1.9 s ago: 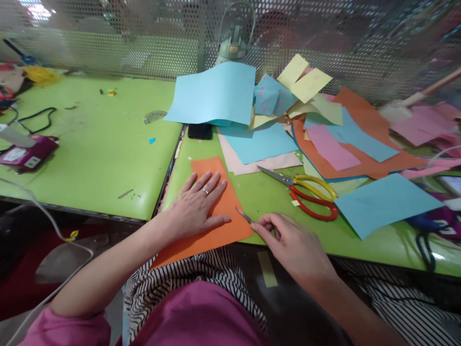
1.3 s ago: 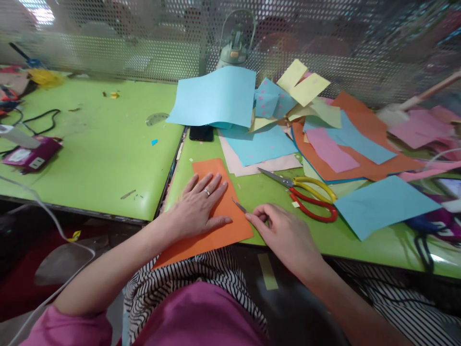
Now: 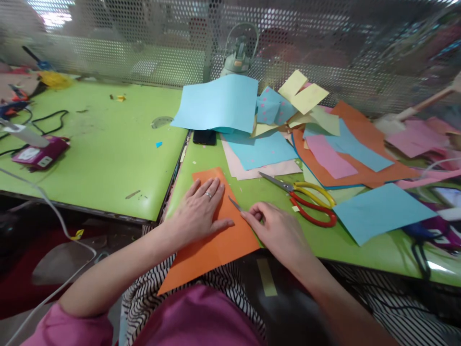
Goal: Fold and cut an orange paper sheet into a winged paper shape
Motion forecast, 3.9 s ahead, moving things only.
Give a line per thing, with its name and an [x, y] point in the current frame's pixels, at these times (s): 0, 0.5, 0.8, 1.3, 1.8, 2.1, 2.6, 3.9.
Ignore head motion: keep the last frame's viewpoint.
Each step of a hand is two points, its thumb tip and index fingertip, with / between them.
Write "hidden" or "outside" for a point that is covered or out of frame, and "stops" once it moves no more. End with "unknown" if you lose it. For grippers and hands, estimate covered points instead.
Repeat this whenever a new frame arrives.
small dark craft knife: [241, 210] [236, 202] [233, 198] [230, 191] [231, 189] [231, 188] [225, 179] [223, 172]
right hand: [243, 211]/[252, 220] [242, 206]/[250, 214] [239, 201]/[246, 209] [234, 193]/[242, 202] [233, 189]/[240, 197] [233, 185]/[239, 193] [229, 180]/[236, 188] [228, 174]/[235, 181]

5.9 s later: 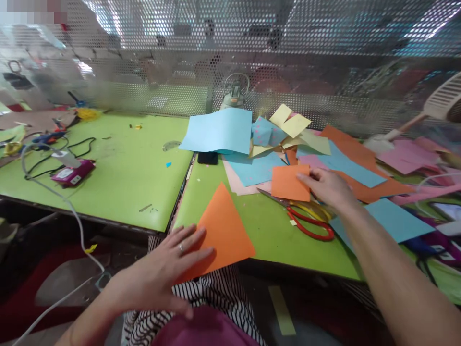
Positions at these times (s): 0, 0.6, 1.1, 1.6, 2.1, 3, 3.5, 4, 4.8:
orange paper sheet folded into a triangle: [220, 235] [227, 229] [244, 227] [237, 220] [229, 230] [229, 216] [229, 216] [224, 214] [225, 212]
orange paper offcut strip: [291, 183] [282, 164] stops
left hand: [195, 298]/[213, 245] [221, 271]/[222, 235] [224, 249]/[220, 229] [197, 257]/[202, 228] [212, 256]/[221, 244] [215, 230]/[211, 235] [209, 226]/[203, 229] [182, 220]/[175, 225] [243, 282]/[233, 232]
right hand: [301, 170]/[307, 175] [241, 258]/[221, 238] [305, 235]/[296, 211] [251, 256]/[254, 228] [250, 256]/[242, 247] [247, 233]/[251, 240] [245, 231]/[251, 239] [242, 230]/[251, 238] [241, 229]/[251, 237]

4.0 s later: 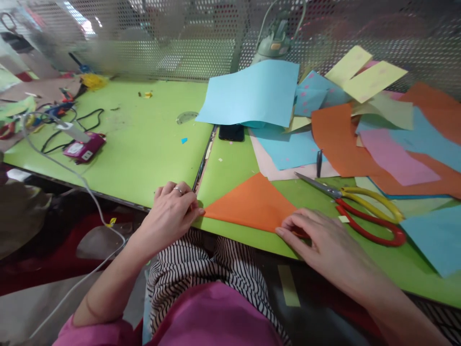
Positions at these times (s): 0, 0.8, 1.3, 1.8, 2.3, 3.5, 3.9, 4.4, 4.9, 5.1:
left hand: [202, 208]/[193, 212] [275, 286]/[264, 226] [268, 284]/[261, 226] [267, 278]/[262, 230] [271, 280]/[264, 231] [272, 280]/[258, 227] [234, 265]/[217, 213] [270, 288]/[258, 231] [262, 273]/[255, 232] [265, 276]/[257, 230]
right hand: [277, 225]/[287, 235] [276, 224]/[286, 233] [285, 227]/[294, 236] [313, 230]/[325, 245] [323, 235]/[337, 247] [267, 266]/[276, 233] [267, 259]/[279, 230] [266, 255]/[279, 228] [245, 287]/[258, 235] [268, 290]/[278, 237]

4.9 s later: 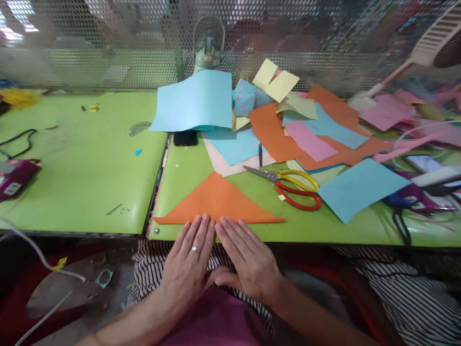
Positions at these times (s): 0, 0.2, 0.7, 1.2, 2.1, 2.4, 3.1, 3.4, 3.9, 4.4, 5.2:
orange paper sheet folded into a triangle: [216, 201] [216, 202] [215, 203] [217, 204] [215, 204] [216, 203] [216, 205] [202, 202] [209, 204] [210, 205] [206, 202]
left hand: [224, 261]/[214, 225] [227, 263]/[215, 223] [179, 255]/[166, 221] [162, 230]/[168, 215] [164, 218]/[162, 218] [166, 213]/[161, 217] [178, 230]/[193, 216] [221, 241]/[227, 221] [232, 254]/[234, 227] [239, 261]/[239, 227] [190, 238]/[180, 210]
right hand: [211, 280]/[216, 227] [230, 274]/[233, 225] [262, 248]/[270, 216] [271, 223]/[264, 207] [263, 217]/[270, 223] [261, 217]/[268, 220] [262, 218]/[269, 224] [249, 217]/[255, 223] [254, 223]/[263, 230] [265, 221]/[267, 218] [217, 247]/[216, 216]

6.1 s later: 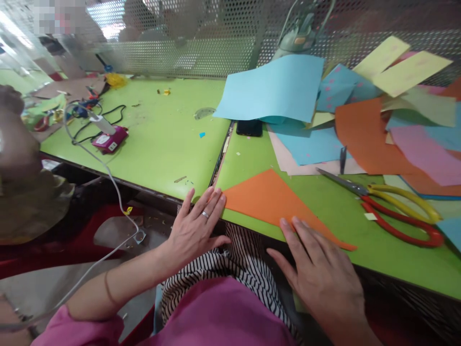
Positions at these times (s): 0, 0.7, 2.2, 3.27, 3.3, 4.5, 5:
orange paper sheet folded into a triangle: [272, 201] [284, 207] [280, 207] [271, 213] [271, 213] [271, 208] [271, 207]
left hand: [231, 238]/[225, 196] [220, 225]/[218, 193] [236, 241]/[237, 209] [244, 234]/[255, 225] [245, 233]/[255, 225] [234, 212]/[223, 212] [224, 211]/[237, 203]
right hand: [271, 242]/[283, 216] [281, 252]/[300, 223] [225, 246]/[238, 212] [316, 251]/[316, 243] [315, 250]/[314, 243] [299, 228]/[313, 239] [308, 237]/[285, 225]

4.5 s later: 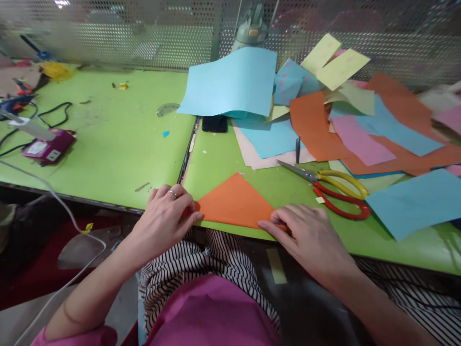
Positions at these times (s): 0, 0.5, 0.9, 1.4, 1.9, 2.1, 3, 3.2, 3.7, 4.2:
orange paper sheet folded into a triangle: [237, 204] [236, 203] [237, 201] [244, 192] [245, 191] [245, 191] [244, 195] stops
left hand: [202, 213]/[192, 214] [191, 214]/[204, 203] [213, 236]/[225, 215] [249, 258]/[233, 205] [233, 231]/[234, 204] [231, 229]/[233, 205] [213, 231]/[203, 199] [207, 230]/[200, 199] [221, 237]/[221, 205] [240, 243]/[235, 200]
right hand: [262, 220]/[275, 227] [269, 228]/[250, 218] [253, 234]/[244, 220] [257, 220]/[249, 210] [255, 221]/[251, 207] [255, 223]/[251, 210] [279, 231]/[289, 210] [278, 235]/[293, 213] [273, 238]/[287, 213] [277, 239]/[294, 213]

